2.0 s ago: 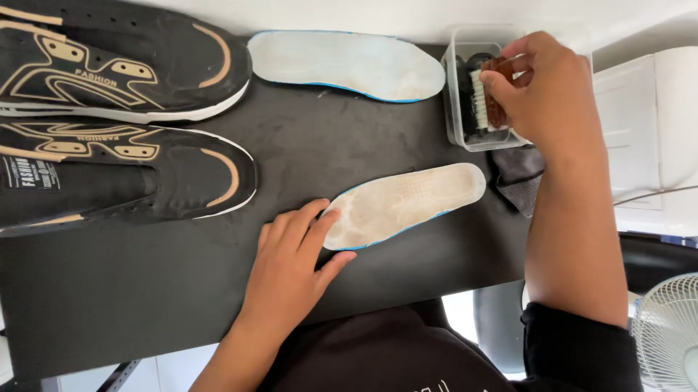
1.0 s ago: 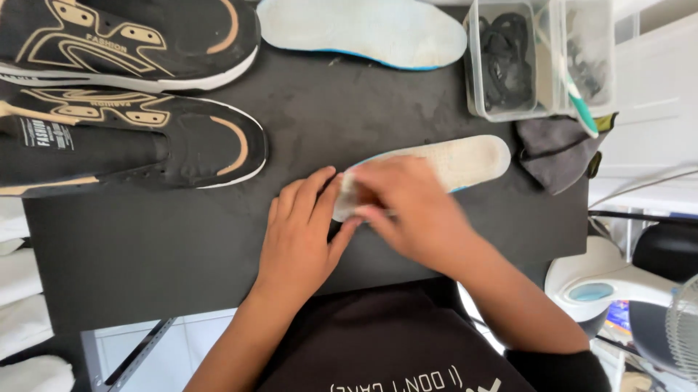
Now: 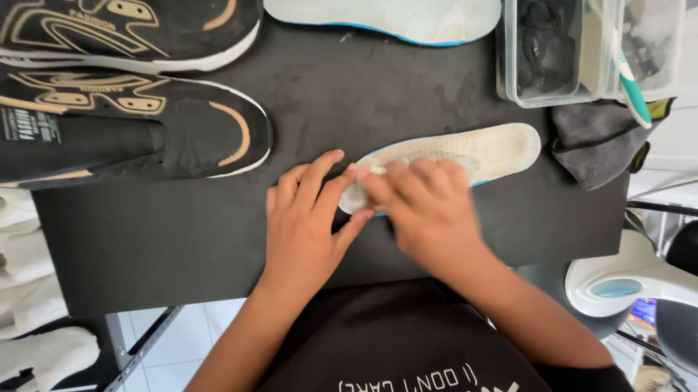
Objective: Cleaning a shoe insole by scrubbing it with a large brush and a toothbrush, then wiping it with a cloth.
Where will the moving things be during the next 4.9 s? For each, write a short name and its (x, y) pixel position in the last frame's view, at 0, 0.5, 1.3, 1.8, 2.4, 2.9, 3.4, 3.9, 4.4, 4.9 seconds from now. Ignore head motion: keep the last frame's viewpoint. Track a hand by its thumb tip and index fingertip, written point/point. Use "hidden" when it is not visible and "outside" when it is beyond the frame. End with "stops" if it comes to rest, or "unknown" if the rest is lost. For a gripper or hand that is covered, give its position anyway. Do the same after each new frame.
wooden scrub brush with white bristles: (376, 183) (456, 154) (383, 183) (467, 164) (510, 157) (475, 179) (479, 171) (427, 175) (529, 175) (410, 183)
dirty white insole with blue edge: (442, 163) (440, 164) (445, 165) (445, 167) (449, 161) (449, 168) (450, 173) (452, 172) (451, 176) (447, 176)
left hand: (368, 206)/(353, 171) (371, 204)/(353, 171) (369, 208)/(359, 169) (369, 210)/(365, 175) (407, 206)/(386, 151) (402, 217)/(383, 166) (398, 220)/(380, 168) (395, 222)/(380, 168) (393, 221)/(381, 168) (373, 223)/(365, 180)
right hand: (398, 186)/(378, 166) (443, 162)/(442, 134) (404, 187)/(402, 156) (463, 167)/(448, 156) (490, 173)/(499, 141) (425, 200)/(473, 149) (451, 185)/(501, 145) (408, 193)/(445, 156) (486, 187)/(518, 166) (388, 190)/(421, 157)

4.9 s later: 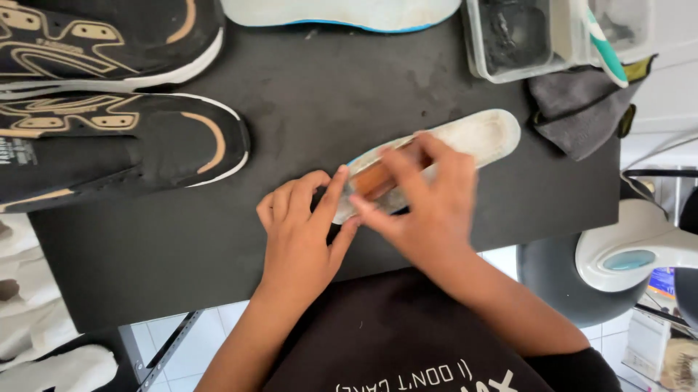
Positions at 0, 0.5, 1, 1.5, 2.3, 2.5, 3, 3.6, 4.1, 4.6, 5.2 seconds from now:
wooden scrub brush with white bristles: (387, 171) (388, 156) (397, 153) (356, 200) (361, 210) (392, 153) (442, 140) (434, 169) (511, 140) (520, 138) (393, 177)
dirty white insole with blue edge: (425, 160) (416, 156) (415, 157) (410, 168) (415, 171) (422, 166) (419, 167) (426, 169) stops
left hand: (357, 215)/(343, 172) (345, 205)/(337, 192) (347, 208)/(331, 194) (325, 209)/(322, 208) (332, 216)/(322, 210) (334, 216)/(324, 210) (332, 210)/(326, 200) (330, 208)/(348, 193) stops
right hand: (366, 179)/(395, 143) (354, 182)/(383, 136) (381, 174)/(410, 130) (376, 203)/(375, 181) (376, 210)/(386, 197) (379, 187)/(389, 155) (434, 166)/(431, 134) (449, 179)/(456, 147) (487, 164)/(495, 134) (501, 154)/(533, 120) (396, 191)/(403, 153)

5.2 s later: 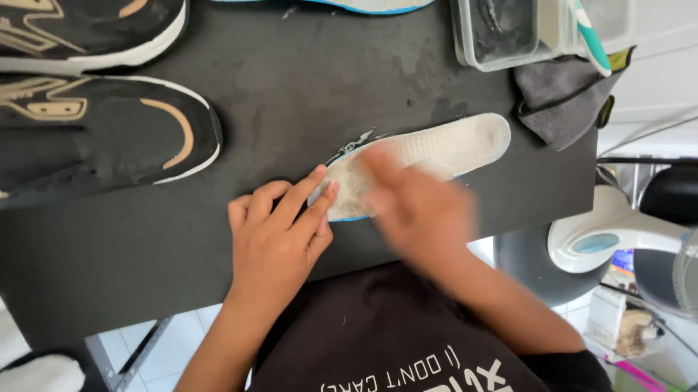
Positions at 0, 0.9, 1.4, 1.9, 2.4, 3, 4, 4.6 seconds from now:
wooden scrub brush with white bristles: (377, 172) (447, 138) (321, 203) (358, 158) (319, 215) (472, 133) outside outside
left hand: (314, 207)/(331, 189) (314, 207)/(323, 191) (315, 213)/(308, 220) (312, 211)/(301, 217) (308, 212)/(283, 212) (316, 208)/(316, 181) (322, 215)/(324, 183) (322, 214)/(324, 182)
right hand: (380, 186)/(387, 147) (434, 151)/(449, 112) (329, 219)/(329, 176) (358, 184)/(355, 138) (334, 232)/(323, 189) (460, 160)/(474, 156) outside outside

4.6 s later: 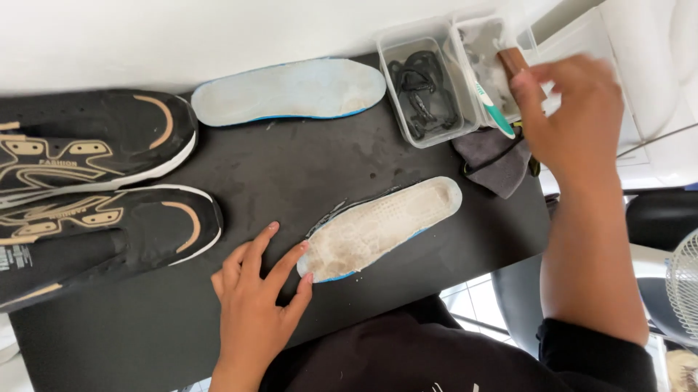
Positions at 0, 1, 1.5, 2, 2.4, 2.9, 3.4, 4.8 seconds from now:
wooden scrub brush with white bristles: (516, 69) (507, 98) stops
green and white toothbrush: (483, 94) (513, 128) (414, 211) (377, 232) (422, 194) (438, 193) (431, 199) (390, 230)
dirty white insole with blue edge: (382, 226) (379, 226) (374, 211) (379, 212) (380, 211) stops
left hand: (307, 275)/(306, 247) (347, 282)/(312, 257) (343, 265)/(314, 249) (344, 260)/(321, 235) (345, 258)/(323, 228) (346, 256)/(324, 228) (336, 260)/(349, 232) (355, 249)/(349, 232)
right hand: (517, 80)/(523, 80) (535, 156)/(531, 152) (446, 230)/(429, 206) (414, 247)/(390, 223) (443, 230)/(425, 202) (453, 234)/(436, 212) (446, 240)/(425, 210) (428, 251)/(407, 223)

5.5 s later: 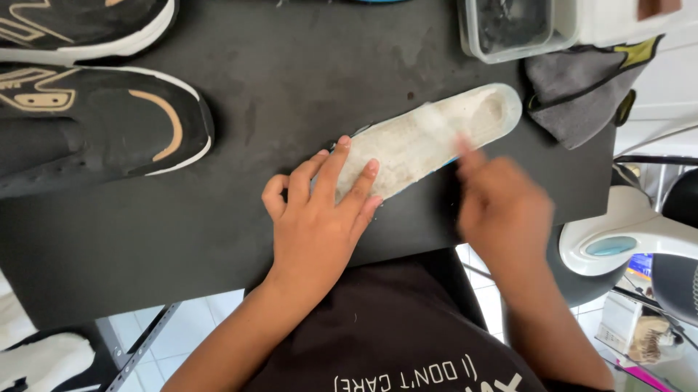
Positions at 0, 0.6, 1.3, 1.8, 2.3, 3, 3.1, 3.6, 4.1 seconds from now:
green and white toothbrush: (450, 139) (457, 141) (415, 160) (450, 161) (494, 155) (510, 140) (491, 148) (463, 164) (453, 153)
right hand: (466, 184)/(446, 150) (466, 187)/(453, 162) (451, 195)/(441, 160) (477, 192)/(472, 157) (506, 195)/(504, 152) (512, 186)/(508, 143) (505, 182)/(508, 137) (498, 195)/(500, 143) (491, 196)/(482, 146)

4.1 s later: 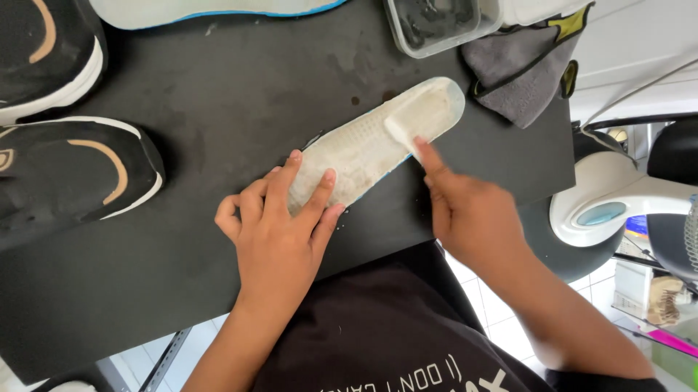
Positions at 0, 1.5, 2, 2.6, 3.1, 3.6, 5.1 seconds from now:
green and white toothbrush: (412, 147) (440, 117) (462, 124) (462, 143) (464, 110) (470, 126) (418, 148)
left hand: (338, 198)/(331, 179) (337, 199)/(331, 179) (337, 200)/(331, 179) (338, 199)/(331, 177) (339, 199)/(333, 176) (337, 200)/(331, 179) (318, 228)/(316, 177)
right hand: (457, 184)/(437, 136) (461, 162)/(450, 116) (475, 168)/(467, 126) (478, 182)/(476, 139) (471, 163)/(466, 113) (477, 180)/(462, 132) (457, 183)/(433, 142)

